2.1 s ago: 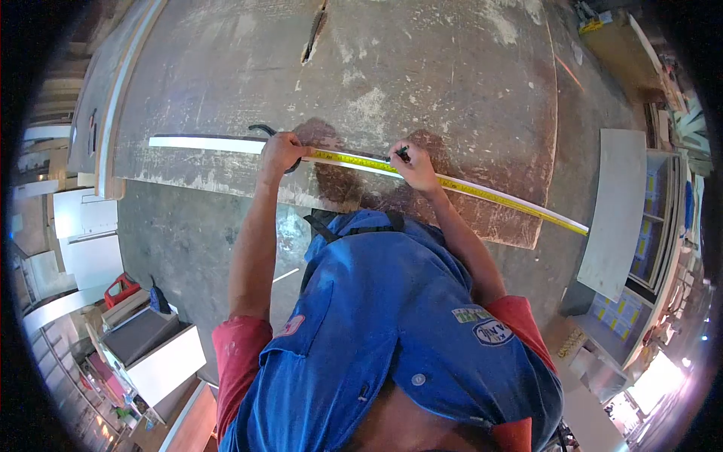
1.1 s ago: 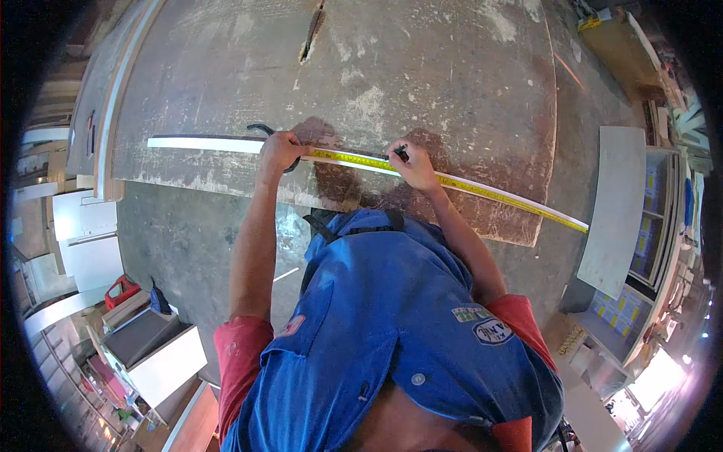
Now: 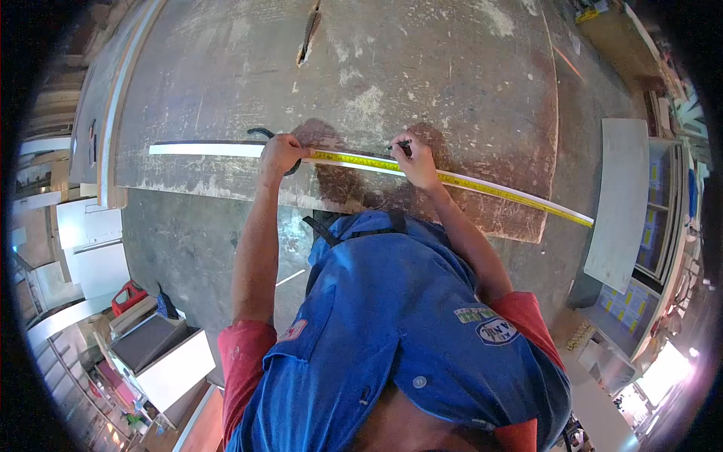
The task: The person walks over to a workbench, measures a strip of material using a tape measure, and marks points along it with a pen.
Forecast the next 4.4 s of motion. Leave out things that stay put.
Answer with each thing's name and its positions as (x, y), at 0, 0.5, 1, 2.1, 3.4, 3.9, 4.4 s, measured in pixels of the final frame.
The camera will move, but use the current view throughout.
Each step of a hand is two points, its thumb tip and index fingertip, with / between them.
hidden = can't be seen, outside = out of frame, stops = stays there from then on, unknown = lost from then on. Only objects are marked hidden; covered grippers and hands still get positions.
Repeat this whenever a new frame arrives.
yellow tape measure: (347, 158) (345, 158) (341, 158) (345, 160) (342, 158) (338, 158) (324, 156)
black pen: (403, 146) (414, 148) (425, 160) (429, 198) (405, 164) (382, 159) (364, 147)
right hand: (395, 147)/(395, 143) (404, 150)/(405, 146) (418, 157)/(417, 156) (438, 194)/(432, 196) (403, 160)/(402, 161) (376, 156)/(376, 155) (358, 144)/(356, 142)

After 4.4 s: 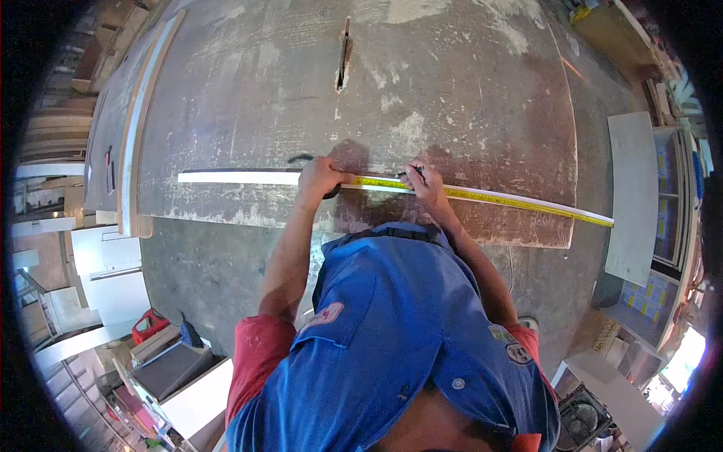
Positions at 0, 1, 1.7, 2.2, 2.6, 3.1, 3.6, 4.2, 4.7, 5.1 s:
black pen: (415, 172) (382, 166) (388, 164) (387, 171) (386, 171) (391, 169) stops
right hand: (410, 170)/(406, 167) (374, 171)/(373, 167) (381, 168)/(382, 163) (380, 174)/(379, 170) (378, 175)/(378, 171) (382, 172)/(382, 168) stops

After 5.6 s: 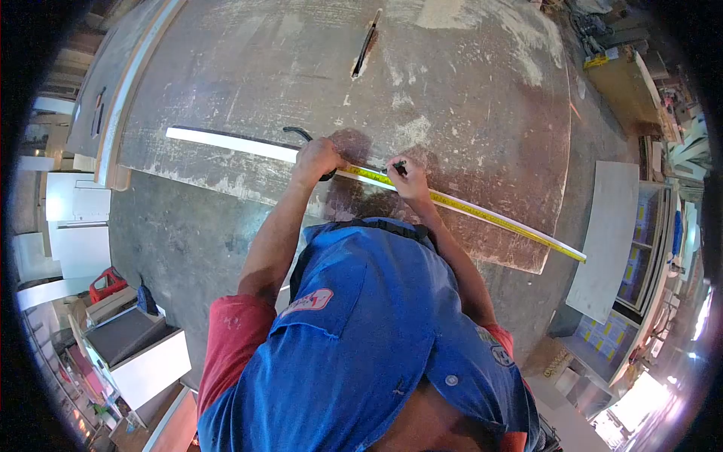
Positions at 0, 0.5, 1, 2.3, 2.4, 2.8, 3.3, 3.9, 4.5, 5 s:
black pen: (398, 167) (397, 168) (396, 168) (417, 168) (416, 167) (416, 167) (415, 168) (415, 168) (449, 174) (444, 191)
right hand: (391, 170)/(391, 166) (389, 169)/(390, 166) (388, 167)/(389, 163) (410, 168)/(409, 166) (411, 167)/(409, 165) (411, 167)/(410, 164) (410, 170)/(409, 166) (410, 169)/(409, 165) (443, 172)/(441, 170) (439, 187)/(437, 185)

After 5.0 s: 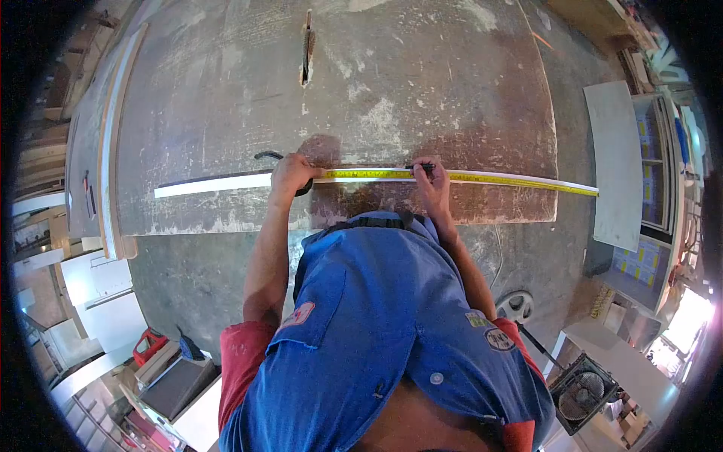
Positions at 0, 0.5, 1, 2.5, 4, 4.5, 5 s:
black pen: (424, 167) (399, 164) (398, 165) (402, 164) (378, 168) stops
left hand: (322, 171)/(305, 173) (320, 172)/(305, 174) (323, 172)/(311, 172) (345, 171)/(328, 174) stops
right hand: (417, 165)/(415, 164) (393, 164)/(389, 163) (391, 166)/(387, 165) (394, 164)/(394, 160) (376, 170)/(370, 163) stops

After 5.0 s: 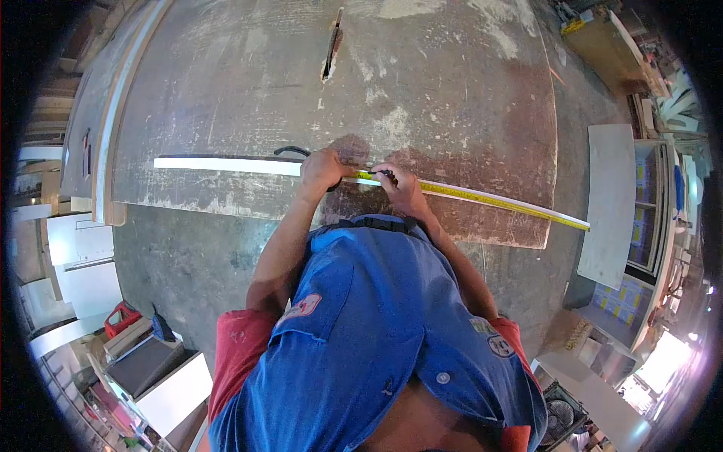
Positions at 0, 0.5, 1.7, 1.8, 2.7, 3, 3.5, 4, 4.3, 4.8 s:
yellow tape measure: (366, 175) (366, 175) (369, 176) (369, 175) (370, 176) (371, 175) (376, 177) (389, 179) stops
black pen: (384, 173) (384, 174) (393, 175) (392, 175) (396, 174) (397, 174) (408, 168) (478, 208) hidden hidden
right hand: (381, 176)/(377, 169) (380, 176)/(376, 169) (388, 175)/(387, 171) (387, 176)/(385, 171) (390, 174)/(389, 169) (391, 173)/(390, 170) (404, 166)/(403, 164) (490, 201)/(481, 205) (500, 201)/(490, 208) (505, 202)/(500, 211)

